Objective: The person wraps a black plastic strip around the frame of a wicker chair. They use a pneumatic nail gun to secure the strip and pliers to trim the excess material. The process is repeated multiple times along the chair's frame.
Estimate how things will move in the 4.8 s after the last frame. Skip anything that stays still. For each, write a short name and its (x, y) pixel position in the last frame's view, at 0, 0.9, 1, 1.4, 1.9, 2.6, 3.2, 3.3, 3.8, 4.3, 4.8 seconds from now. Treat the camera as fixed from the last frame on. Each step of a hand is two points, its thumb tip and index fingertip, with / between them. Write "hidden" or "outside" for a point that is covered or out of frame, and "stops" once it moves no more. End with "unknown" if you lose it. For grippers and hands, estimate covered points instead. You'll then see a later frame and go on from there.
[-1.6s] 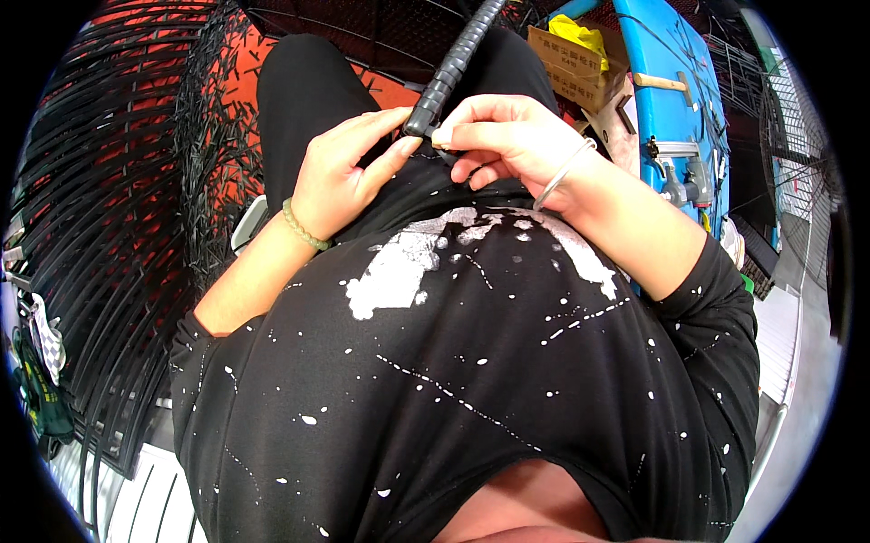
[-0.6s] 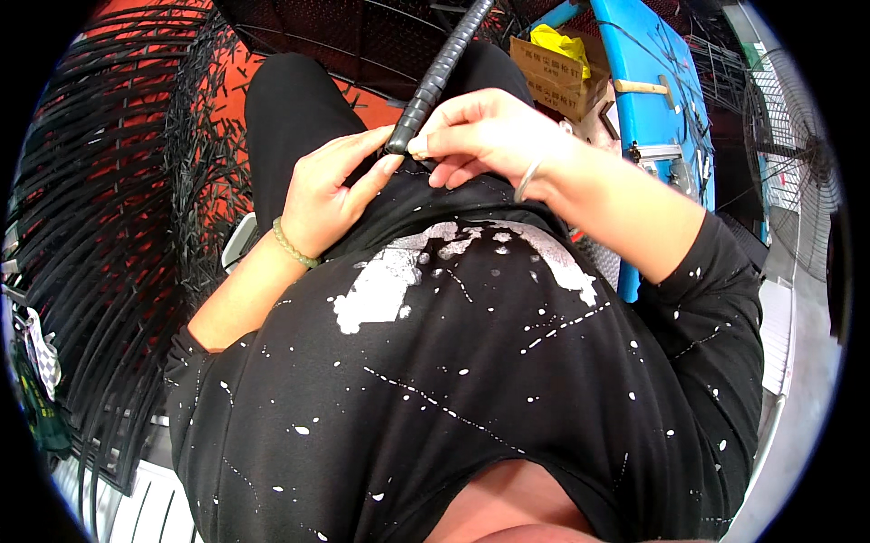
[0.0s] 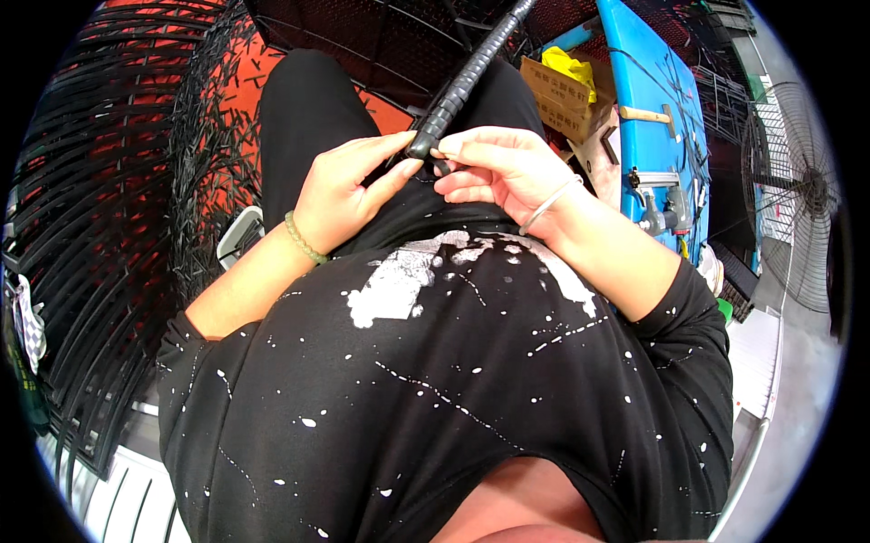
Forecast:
black wicker chair frame: (468, 79) (467, 76) (469, 71) (462, 76) (469, 67) (470, 69) (475, 66) (477, 64) (464, 65) (446, 75) (436, 67)
black plastic strip: (435, 157) (428, 147) (430, 144) (422, 155) (418, 165) (412, 167) (413, 159) (410, 159) (406, 164) (389, 171) (383, 171)
left hand: (408, 165)/(413, 135) (411, 172)/(406, 140) (411, 169)/(407, 139) (420, 128)/(379, 162) (404, 116)/(377, 153) (395, 114)/(370, 164) (408, 118)/(369, 163) (404, 116)/(365, 160) (389, 115)/(367, 165) (374, 114)/(341, 165) (362, 110)/(352, 146)
right hand: (452, 142)/(438, 150) (432, 137)/(448, 142) (439, 132)/(449, 140) (443, 164)/(454, 122) (435, 143)/(428, 109) (432, 161)/(440, 112) (431, 156)/(451, 108) (429, 156)/(449, 110) (445, 157)/(450, 92) (669, 178)/(664, 167) (679, 220)/(659, 221)

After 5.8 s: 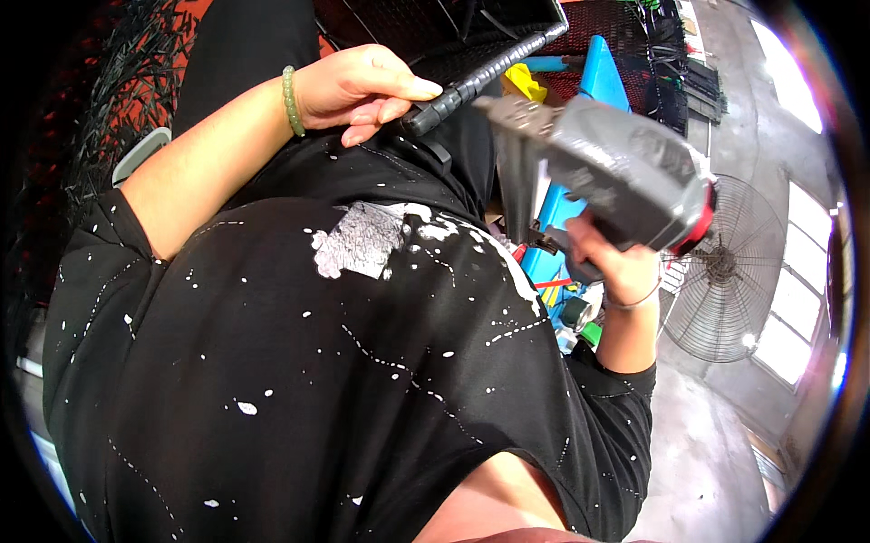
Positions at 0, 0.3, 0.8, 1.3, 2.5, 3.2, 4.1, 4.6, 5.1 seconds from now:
black wicker chair frame: (492, 68) (492, 72) (536, 95) (537, 108) (538, 102) (536, 101) (574, 69) (536, 106) (530, 106)
grey pneumatic nail gun: (605, 174) (571, 192) (619, 214) (656, 231) (621, 207) (619, 207) (628, 180) (679, 225) (627, 225)
black plastic strip: (427, 138) (429, 127) (476, 139) (485, 164) (486, 149) (483, 148) (484, 144) (485, 142) (480, 150)
left hand: (432, 87)/(377, 118) (441, 90)/(389, 121) (486, 108)/(439, 132) (489, 120)/(440, 141) (494, 116)/(448, 135) (492, 115)/(446, 136) (485, 113)/(451, 133) (473, 66)/(452, 134) (491, 121)/(437, 146)
right hand: (577, 232)/(576, 201) (562, 259)/(553, 222) (568, 261)/(577, 220) (615, 274)/(619, 263) (584, 265)/(598, 229) (584, 262)/(594, 235) (557, 226)/(572, 198) (621, 262)/(627, 266) (583, 277)/(600, 235)

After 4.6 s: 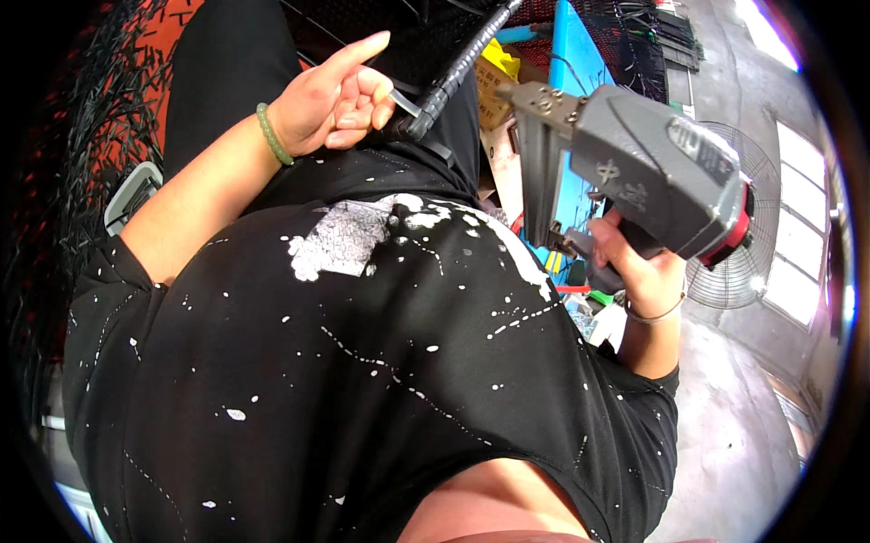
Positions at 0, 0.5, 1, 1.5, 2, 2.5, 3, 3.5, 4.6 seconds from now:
black wicker chair frame: (462, 65) (455, 67) (467, 69) (461, 74) (455, 73) (453, 73) (446, 72) (451, 77) (456, 72)
grey pneumatic nail gun: (639, 170) (565, 171) (569, 164) (568, 144) (558, 153) (560, 145) (538, 137) (554, 149) (552, 152)
black plastic strip: (413, 117) (408, 127) (422, 130) (419, 128) (413, 127) (408, 129) (402, 131) (408, 129) (414, 125)
left hand: (383, 40)/(375, 117) (414, 93)/(361, 133) (430, 94)/(374, 134) (427, 95)/(377, 131) (422, 93)/(373, 128) (416, 95)/(366, 130) (407, 97)/(359, 132) (415, 95)/(366, 130) (420, 88)/(376, 122)
right hand: (594, 225)/(604, 228) (552, 247)/(567, 196) (559, 242)/(576, 193) (565, 227)/(571, 186) (547, 227)/(554, 199) (543, 224)/(553, 226) (551, 226)/(552, 184) (548, 227)/(559, 184) (544, 229)/(551, 197)

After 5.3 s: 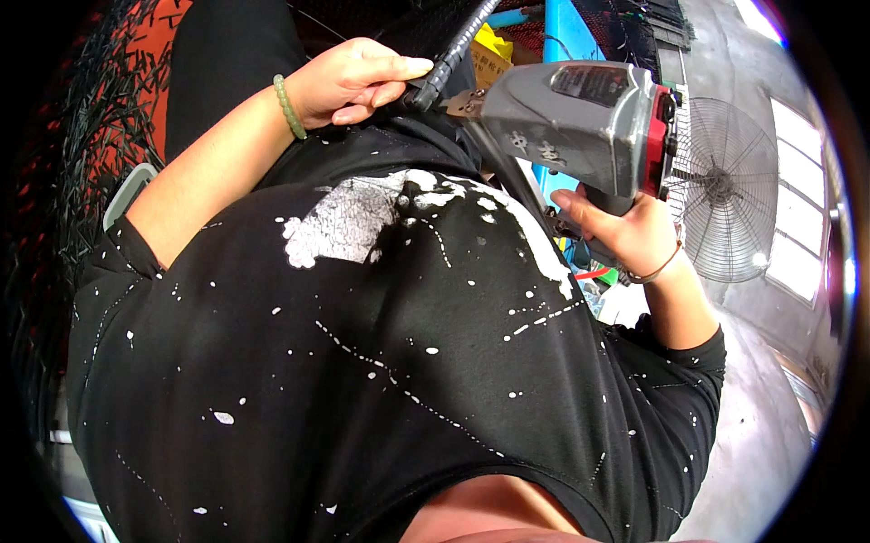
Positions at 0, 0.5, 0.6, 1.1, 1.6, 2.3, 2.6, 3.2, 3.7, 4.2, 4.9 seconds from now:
black wicker chair frame: (458, 48) (452, 53) (448, 53) (440, 59) (436, 61) (412, 52) (386, 57) (381, 57) (379, 55) (374, 51) (391, 6)
grey pneumatic nail gun: (568, 129) (555, 125) (549, 122) (543, 127) (543, 130) (610, 138) (569, 145) (545, 146) (549, 157) (562, 168) (557, 178)
black plastic strip: (419, 103) (414, 107) (410, 107) (400, 110) (395, 111) (379, 118) (347, 119) (350, 125) (349, 120) (345, 126) (330, 143)
left hand: (423, 60)/(370, 100) (418, 66)/(368, 107) (414, 67)/(366, 108) (405, 72)/(374, 109) (398, 71)/(362, 111) (370, 66)/(325, 105) (339, 71)/(296, 110) (345, 105)/(323, 122) (348, 109)/(316, 122) (313, 77)/(294, 116) (320, 121)/(274, 132)
right hand: (562, 205)/(570, 167) (557, 200)/(566, 160) (557, 197)/(564, 160) (546, 202)/(552, 164) (545, 206)/(549, 167) (563, 182)/(567, 151) (538, 184)/(537, 172) (514, 173)/(509, 156) (521, 176)/(518, 161) (555, 176)/(544, 163) (566, 179)/(555, 173)

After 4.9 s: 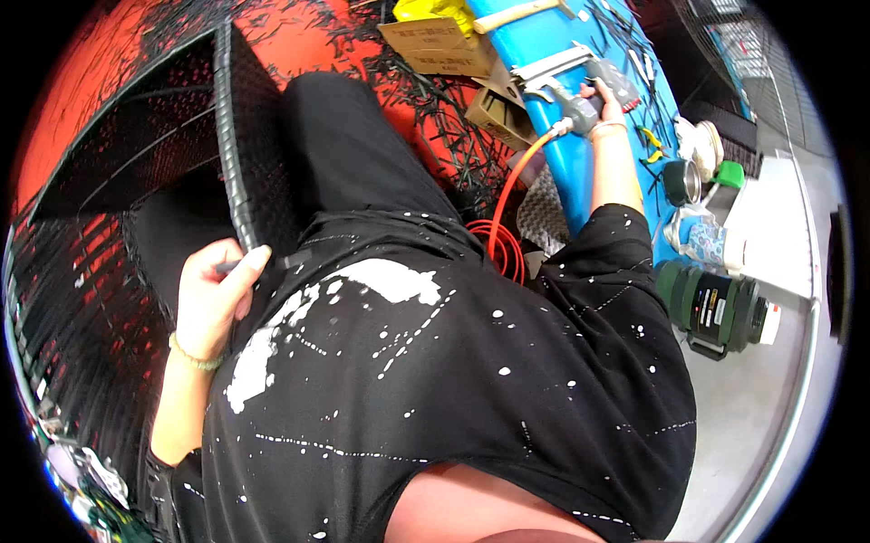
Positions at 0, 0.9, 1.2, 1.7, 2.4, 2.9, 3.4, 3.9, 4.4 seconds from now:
black wicker chair frame: (228, 136) (254, 155) (250, 156) (234, 160) (234, 182) (171, 141) (162, 138) (162, 147) (158, 173)
black plastic strip: (283, 259) (280, 229) (274, 232) (279, 238) (284, 240) (264, 238) (256, 231) (236, 270) (230, 278)
left hand: (261, 254)/(238, 287) (246, 217)/(259, 266) (244, 221)/(261, 270) (245, 225)/(261, 275) (289, 274)/(233, 280) (272, 239)/(234, 269) (275, 231)/(232, 279) (273, 260)/(245, 312) (262, 265)/(231, 322)
right hand: (598, 78)/(586, 79) (283, 217)/(318, 214) (277, 227)/(303, 236) (290, 236)/(324, 253) (255, 100)/(255, 101) (184, 184)/(218, 168) (188, 190)/(219, 163) (195, 208)/(219, 190) (199, 210)/(226, 189)

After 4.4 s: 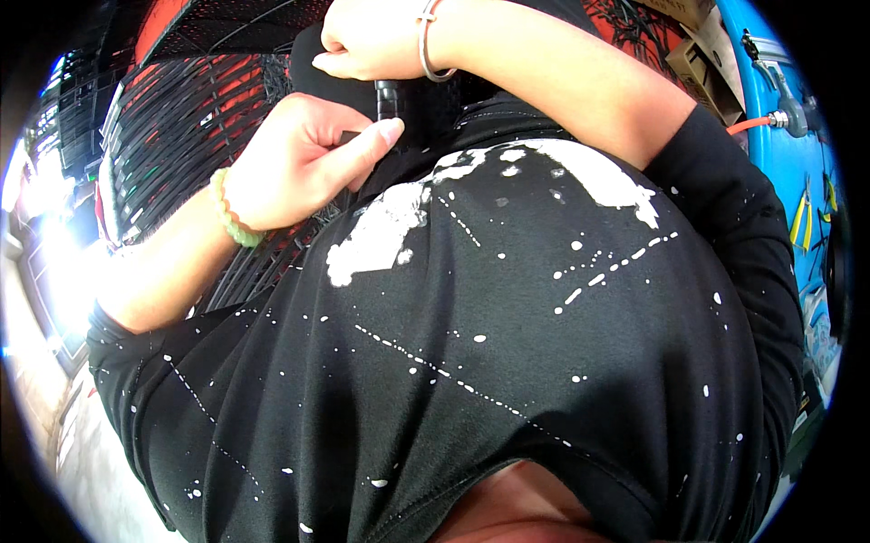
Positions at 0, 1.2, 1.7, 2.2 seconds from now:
black wicker chair frame: (279, 24) (443, 49) outside outside
black plastic strip: (353, 137) (447, 114) (448, 90) (533, 82)
left hand: (395, 129)/(343, 183) (429, 77)/(414, 155) (418, 78)/(422, 115) (368, 101)/(382, 69)
right hand: (333, 63)/(372, 46) (370, 2)/(395, 9) (466, 89)/(455, 74) (530, 90)/(510, 81)

